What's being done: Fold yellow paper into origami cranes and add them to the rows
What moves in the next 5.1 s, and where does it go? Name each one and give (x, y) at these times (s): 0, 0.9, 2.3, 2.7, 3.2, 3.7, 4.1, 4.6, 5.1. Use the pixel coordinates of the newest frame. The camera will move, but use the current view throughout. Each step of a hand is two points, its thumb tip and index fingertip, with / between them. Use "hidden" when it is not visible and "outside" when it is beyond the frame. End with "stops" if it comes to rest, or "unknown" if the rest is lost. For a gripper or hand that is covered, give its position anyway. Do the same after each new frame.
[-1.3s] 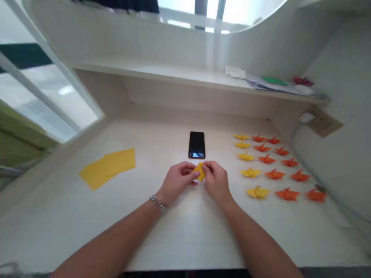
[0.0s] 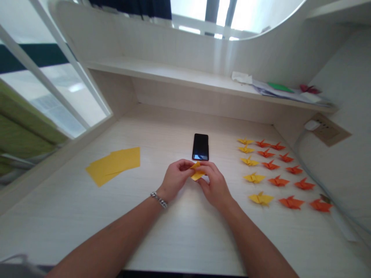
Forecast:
left hand: (198, 170)/(196, 166) (201, 176)/(205, 163) (199, 170)/(202, 166) (200, 169)/(201, 165) (197, 175)/(202, 165) (199, 170)/(199, 166) stops
right hand: (200, 179)/(195, 172) (204, 169)/(199, 168) (202, 175)/(203, 168) (203, 175)/(202, 171) (204, 173)/(201, 170) (202, 169)/(199, 168) (201, 172)/(199, 169) (200, 175)/(199, 169) (200, 174)/(200, 173)

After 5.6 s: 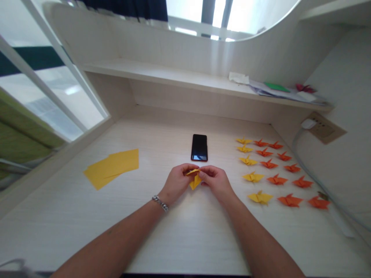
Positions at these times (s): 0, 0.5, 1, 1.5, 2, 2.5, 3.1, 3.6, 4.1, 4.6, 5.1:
right hand: (199, 174)/(198, 171) (199, 176)/(197, 171) (198, 175)/(197, 170) (199, 175)/(198, 170) (201, 173)/(198, 170) (204, 175)/(198, 171) (199, 176)/(196, 175) (198, 178)/(195, 178) (202, 172)/(199, 171) stops

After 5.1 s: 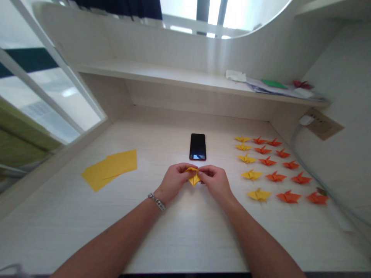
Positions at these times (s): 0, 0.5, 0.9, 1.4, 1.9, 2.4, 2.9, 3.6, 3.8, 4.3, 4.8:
left hand: (197, 173)/(199, 169) (199, 176)/(201, 178) (199, 181)/(200, 184) (199, 177)/(202, 180) (198, 182)/(200, 184) (198, 174)/(200, 167) (197, 168)/(200, 165) (196, 171)/(200, 166) (195, 170)/(200, 165) (198, 172)/(202, 165) (199, 171)/(202, 167)

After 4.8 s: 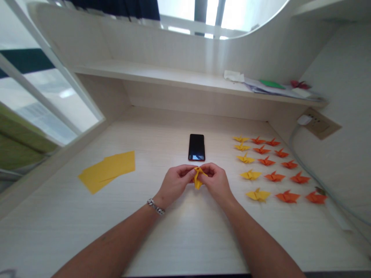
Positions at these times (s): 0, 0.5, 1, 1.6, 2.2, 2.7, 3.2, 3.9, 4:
partly folded yellow origami paper: (198, 178) (197, 175) (195, 177) (196, 179) (197, 184) (197, 187) stops
left hand: (198, 172)/(200, 168) (197, 174)/(199, 165) (195, 171)/(197, 169) (199, 176)/(199, 176) (200, 183)/(200, 183) stops

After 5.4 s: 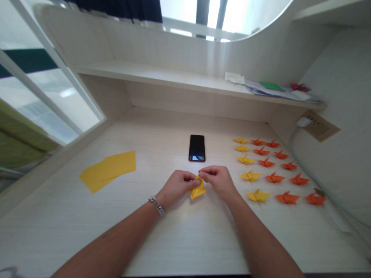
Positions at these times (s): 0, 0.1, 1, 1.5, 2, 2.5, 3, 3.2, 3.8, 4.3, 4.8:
partly folded yellow origami paper: (198, 188) (198, 188) (196, 188) (197, 190) (200, 184) (197, 173) (196, 172) (195, 172) (199, 176) stops
left hand: (201, 183)/(201, 186) (201, 183)/(201, 186) (202, 183)/(200, 186) (202, 185)/(201, 189) (204, 184)/(205, 180) (199, 175)/(200, 167) (201, 178)/(198, 165) (201, 180)/(198, 166) (199, 175)/(200, 169) (197, 172)/(198, 168) (196, 173)/(199, 171)

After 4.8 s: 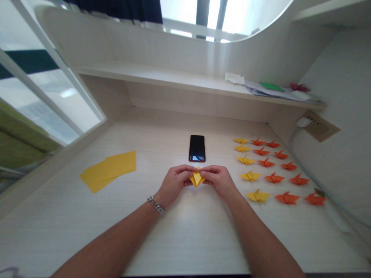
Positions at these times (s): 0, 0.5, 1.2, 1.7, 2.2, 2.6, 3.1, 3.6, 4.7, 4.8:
partly folded yellow origami paper: (197, 178) (197, 173) (200, 177) (198, 172) (197, 170) (199, 170) (195, 168) (195, 168) (191, 171) (191, 170)
left hand: (196, 174)/(199, 171) (200, 177)/(198, 166) (199, 183)/(199, 173) (192, 170)/(192, 162) (194, 171)/(193, 169) (196, 170)/(196, 166) (197, 174)/(198, 165) (196, 173)/(195, 161) (189, 172)/(192, 161) (190, 172)/(192, 161)
right hand: (202, 173)/(200, 171) (201, 172)/(204, 170) (198, 172)/(199, 171) (201, 170)/(201, 167) (200, 172)/(200, 169) (199, 173)/(199, 168) (201, 171)/(199, 169) (203, 168)/(199, 166) (193, 182)/(194, 163) (193, 180)/(194, 162)

